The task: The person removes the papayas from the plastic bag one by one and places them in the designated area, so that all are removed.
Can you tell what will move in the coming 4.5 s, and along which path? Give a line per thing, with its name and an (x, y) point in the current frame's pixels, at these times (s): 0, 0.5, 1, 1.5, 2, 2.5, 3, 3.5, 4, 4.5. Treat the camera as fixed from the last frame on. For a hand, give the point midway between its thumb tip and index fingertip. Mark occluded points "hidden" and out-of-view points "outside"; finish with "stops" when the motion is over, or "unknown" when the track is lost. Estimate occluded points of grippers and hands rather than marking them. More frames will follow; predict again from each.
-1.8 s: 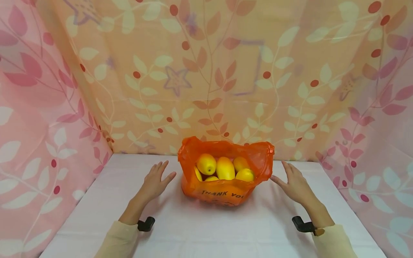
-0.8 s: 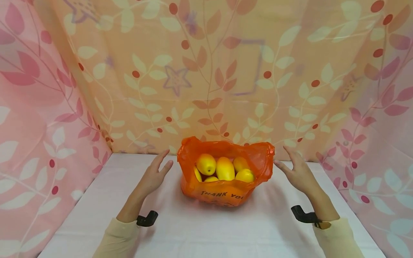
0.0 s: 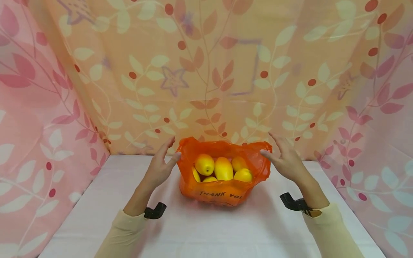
left hand: (177, 144) (188, 146) (187, 147) (188, 151) (188, 151) (187, 153) stops
right hand: (265, 142) (243, 141) (223, 143) (209, 156) (205, 160) (201, 161) (199, 164) (200, 167) stops

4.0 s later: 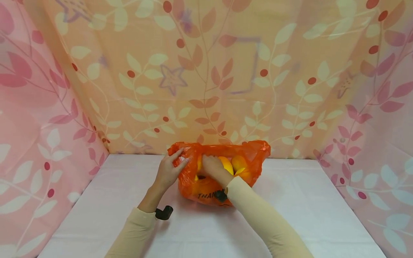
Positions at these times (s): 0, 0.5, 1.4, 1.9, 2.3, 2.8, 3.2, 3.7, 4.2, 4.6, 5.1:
yellow papaya: (201, 165) (200, 164) (204, 168) (203, 168) (202, 168) (205, 167) (210, 164) (216, 155) (231, 137) (250, 127) (270, 124)
right hand: (199, 167) (201, 168) (202, 167) (204, 168) (201, 172) (202, 167) (208, 161) (212, 152) (227, 133) (248, 120) (269, 116)

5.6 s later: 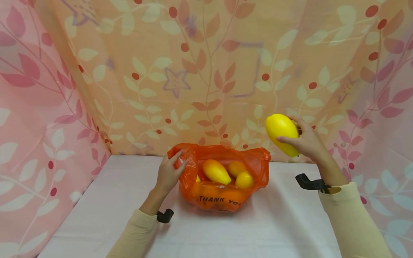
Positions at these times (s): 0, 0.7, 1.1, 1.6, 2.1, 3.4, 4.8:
yellow papaya: (283, 134) (284, 149) (283, 156) (281, 165) (280, 169) (276, 177) (284, 177)
right hand: (282, 125) (283, 141) (281, 148) (278, 157) (276, 162) (272, 172) (282, 167)

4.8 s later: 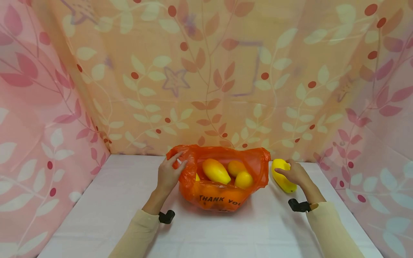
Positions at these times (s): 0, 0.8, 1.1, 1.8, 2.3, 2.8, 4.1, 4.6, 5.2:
yellow papaya: (216, 171) (216, 171) (216, 171) (216, 171) (216, 171) (216, 171) hidden hidden (208, 167)
right hand: (282, 166) (286, 147) (282, 136) (252, 134) (223, 149) (209, 163) unknown

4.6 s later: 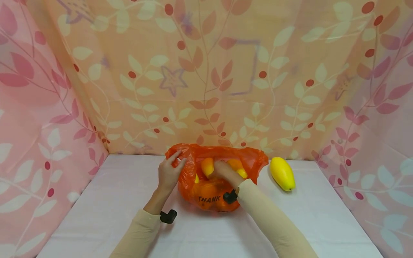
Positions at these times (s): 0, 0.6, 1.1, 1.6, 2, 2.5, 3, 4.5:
yellow papaya: hidden (206, 166) (208, 162) (219, 150) (234, 139) (253, 133) (273, 131) (300, 155)

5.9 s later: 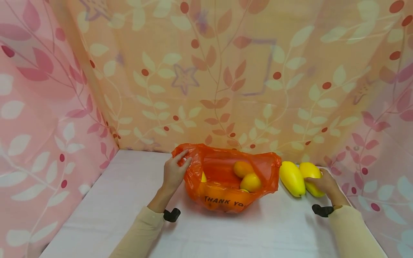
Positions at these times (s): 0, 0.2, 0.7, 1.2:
right hand: (313, 174) (316, 173) (314, 169) (324, 154)

